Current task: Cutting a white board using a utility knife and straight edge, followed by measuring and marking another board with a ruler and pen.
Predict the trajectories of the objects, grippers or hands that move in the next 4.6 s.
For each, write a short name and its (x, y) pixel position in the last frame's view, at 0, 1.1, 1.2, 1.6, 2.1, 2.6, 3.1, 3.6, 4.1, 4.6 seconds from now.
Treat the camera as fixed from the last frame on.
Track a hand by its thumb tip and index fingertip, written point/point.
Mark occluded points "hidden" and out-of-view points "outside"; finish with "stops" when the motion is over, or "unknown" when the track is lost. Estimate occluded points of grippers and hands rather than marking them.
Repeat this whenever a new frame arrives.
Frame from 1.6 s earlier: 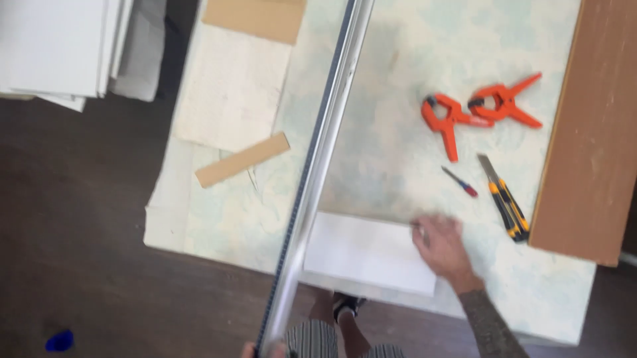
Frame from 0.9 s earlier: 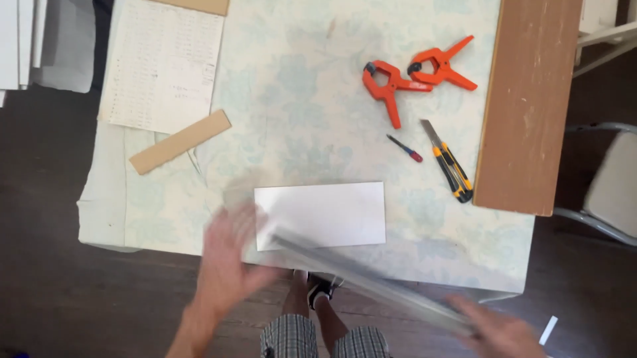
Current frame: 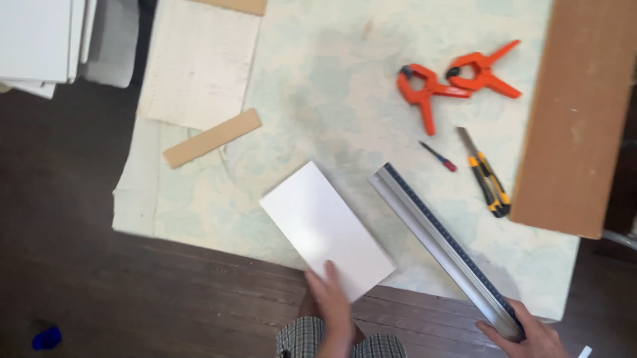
long metal ruler with dark scale: (466, 278) (437, 239) (438, 238) (435, 238) (437, 235) (444, 234) (444, 235) (437, 234) (442, 217) (443, 210)
white rectangular board: (326, 233) (340, 236) stops
left hand: (329, 265)/(314, 266) (315, 230)/(296, 210) (316, 229)/(297, 211) (317, 227)/(302, 209) (326, 225)/(315, 207) (327, 226)/(315, 207) (348, 299)/(351, 294) (355, 299)/(356, 295) (375, 307)/(381, 289) (353, 276)/(368, 210)
right hand: (481, 325)/(495, 301) (422, 259)/(415, 219) (425, 255)/(416, 220) (432, 256)/(418, 221) (435, 251)/(426, 224) (429, 249)/(430, 224) (430, 248)/(434, 223) (426, 248)/(424, 220) (447, 234)/(452, 207) (452, 231)/(458, 202)

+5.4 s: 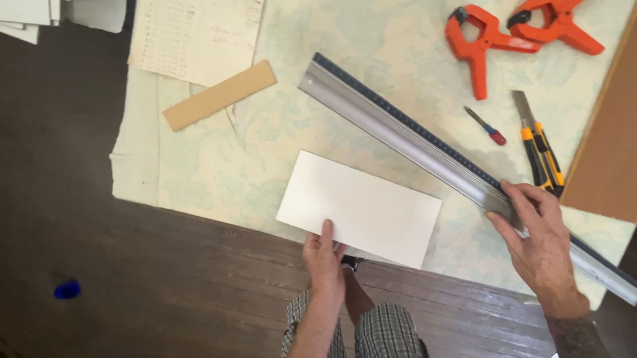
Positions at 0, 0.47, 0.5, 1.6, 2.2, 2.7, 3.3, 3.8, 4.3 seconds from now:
long metal ruler with dark scale: (482, 190) (468, 203) (467, 204) (467, 214) (466, 213) (467, 212) (476, 220) (479, 218) (472, 216)
left hand: (327, 224)/(322, 226) (322, 241)/(303, 235) (321, 245)/(299, 237) (352, 195)/(337, 171) (350, 193)/(335, 169) (350, 193)/(335, 169) (351, 197)/(336, 177) stops
right hand: (492, 217)/(503, 184) (470, 224)/(474, 193) (468, 225)/(471, 194) (455, 231)/(456, 204) stops

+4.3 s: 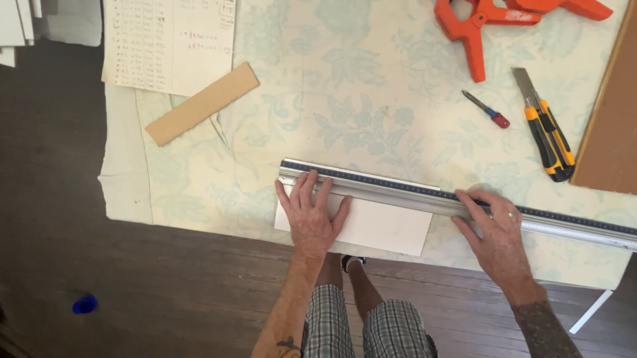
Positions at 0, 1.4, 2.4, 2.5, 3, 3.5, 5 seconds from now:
long metal ruler with dark scale: (478, 209) (496, 206) (487, 208) (486, 208) (490, 207) (490, 206) (483, 237)
red and blue pen: (487, 109) (478, 182) (462, 188) (461, 189) (459, 187) (459, 186) (466, 246)
left hand: (350, 194)/(331, 180) (351, 193)/(333, 177) (350, 193)/(332, 176) (350, 193)/(332, 176) (350, 193)/(332, 176) (350, 192)/(332, 176) (340, 225)/(324, 207)
right hand: (457, 221)/(458, 193) (462, 181)/(452, 193) (445, 187)/(441, 179) (440, 188)/(440, 182) (441, 187)/(438, 179) (439, 185)/(437, 180) (443, 244)/(446, 231)

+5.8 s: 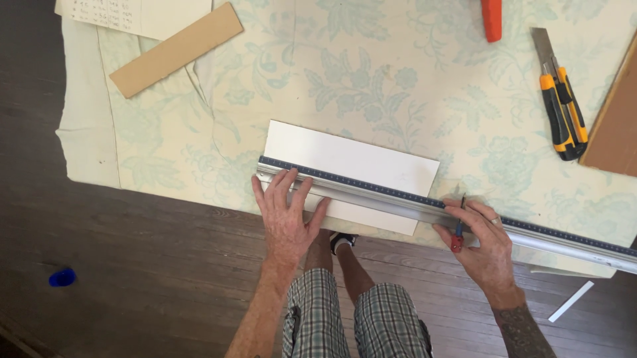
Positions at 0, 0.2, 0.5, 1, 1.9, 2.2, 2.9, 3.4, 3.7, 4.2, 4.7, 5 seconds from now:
long metal ruler with dark scale: (472, 220) (472, 221) (473, 222) (483, 221) (484, 221) (483, 221) (484, 218) (493, 193) (479, 197) (479, 213) stops
white rectangular board: (345, 177) (345, 177) (345, 177) (345, 177) (345, 177) (345, 177) (346, 175) (354, 146) (353, 145) (354, 151) stops
red and blue pen: (460, 225) (460, 225) (463, 224) (448, 196) (444, 198) (443, 199) (483, 230) (497, 204) (493, 210) (490, 227) stops
left hand: (327, 200)/(312, 181) (328, 200)/(312, 181) (329, 200)/(314, 181) (330, 198)/(314, 179) (330, 197)/(315, 179) (330, 198)/(315, 178) (341, 218)/(353, 174) (352, 192)/(352, 158) (330, 191)/(347, 169) (333, 200)/(342, 189) (337, 200)/(341, 188) (338, 199)/(342, 189)
right hand: (435, 227)/(445, 210) (435, 227)/(445, 209) (439, 228)/(447, 209) (424, 194)/(424, 186) (419, 197)/(421, 189) (417, 197)/(420, 189) (459, 227)/(459, 216) (473, 208)/(478, 195) (467, 214)/(471, 200) (463, 228)/(467, 219) stops

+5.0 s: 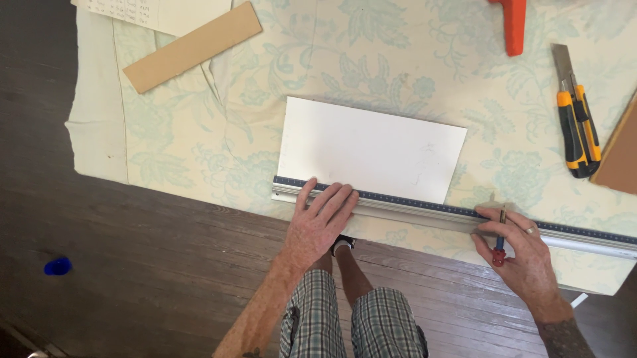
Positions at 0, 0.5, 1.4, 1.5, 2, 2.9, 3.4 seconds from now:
long metal ruler with dark scale: (494, 224) (498, 225) (503, 226) (503, 224) (503, 223) (505, 225) (504, 253)
red and blue pen: (501, 237) (499, 238) (474, 216) (465, 205) (463, 205) (527, 218) (541, 255)
right hand: (476, 237)/(478, 230) (473, 234)/(474, 229) (453, 209)/(450, 200) (441, 204)/(444, 193) (442, 203)/(444, 196) (501, 206)/(490, 197) (541, 267)/(531, 266)

